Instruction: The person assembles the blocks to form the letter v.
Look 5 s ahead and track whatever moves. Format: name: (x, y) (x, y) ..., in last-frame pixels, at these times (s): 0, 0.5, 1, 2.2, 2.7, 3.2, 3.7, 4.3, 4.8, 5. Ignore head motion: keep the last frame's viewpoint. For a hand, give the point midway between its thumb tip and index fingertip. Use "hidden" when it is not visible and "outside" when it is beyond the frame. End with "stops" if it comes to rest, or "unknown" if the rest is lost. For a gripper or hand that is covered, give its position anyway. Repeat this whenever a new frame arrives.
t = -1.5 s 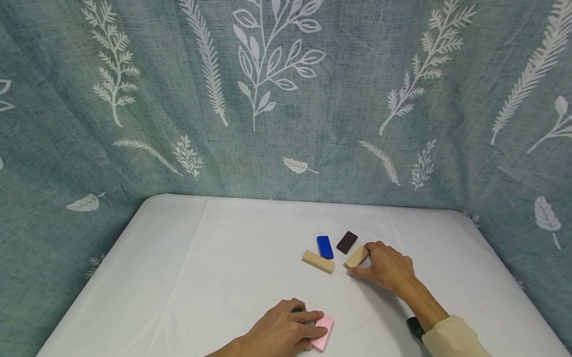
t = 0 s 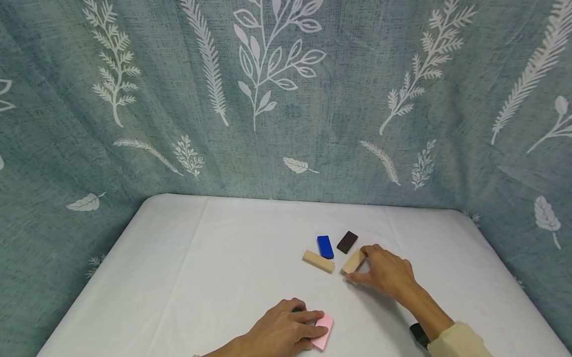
light wooden block: (353, 262) (350, 266) (349, 268) (345, 275) (343, 278) (342, 279) (340, 283) (339, 285) stops
right hand: (359, 261) (355, 265) (355, 267) (352, 274) (350, 277) (348, 279) (347, 281) (346, 284) stops

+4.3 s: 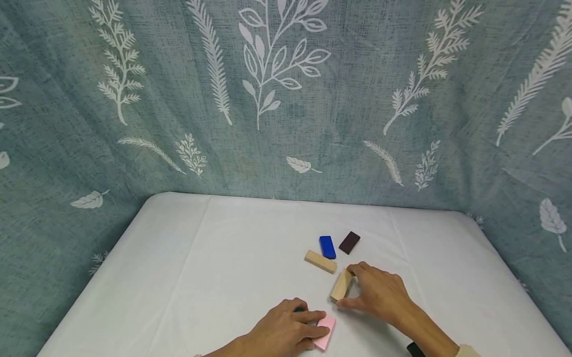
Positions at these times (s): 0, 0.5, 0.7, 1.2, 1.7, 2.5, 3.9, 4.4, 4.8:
light wooden block: (341, 286) (339, 287) (338, 287) (337, 290) (336, 293) (335, 295) stops
right hand: (348, 284) (346, 286) (345, 286) (345, 289) (344, 291) stops

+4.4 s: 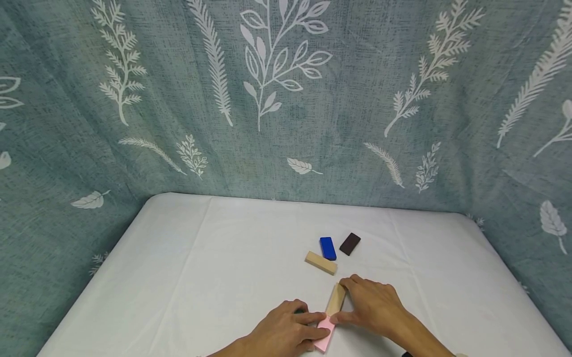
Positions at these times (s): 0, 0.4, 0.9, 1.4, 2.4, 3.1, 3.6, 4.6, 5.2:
right hand: (342, 298) (342, 296) (342, 296) (342, 296) (342, 296) (342, 296) (343, 294) (349, 291) (356, 279)

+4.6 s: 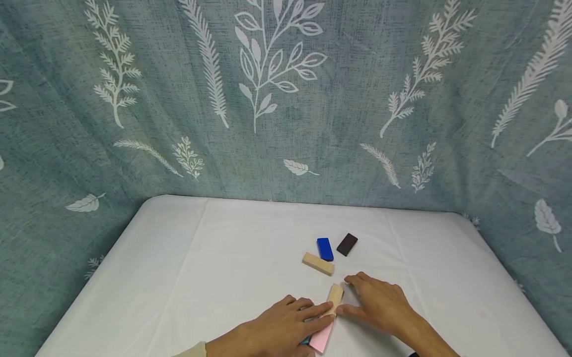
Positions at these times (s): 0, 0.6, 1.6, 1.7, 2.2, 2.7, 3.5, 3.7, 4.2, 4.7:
right hand: (346, 292) (353, 280) (356, 275) (357, 273) (361, 266) (362, 254) (361, 244) (359, 242) (356, 240) (354, 240)

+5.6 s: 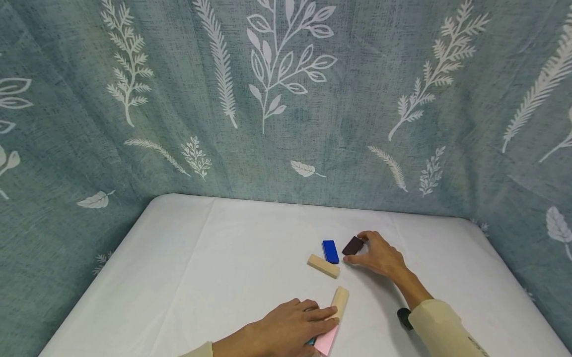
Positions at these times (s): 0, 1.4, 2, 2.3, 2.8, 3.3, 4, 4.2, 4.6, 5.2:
dark brown block: (353, 246) (355, 245) (355, 247) (354, 248) (353, 255) (351, 263) (348, 271) (347, 273) stops
right hand: (357, 244) (359, 243) (359, 245) (358, 246) (357, 252) (354, 260) (351, 268) (350, 270) stops

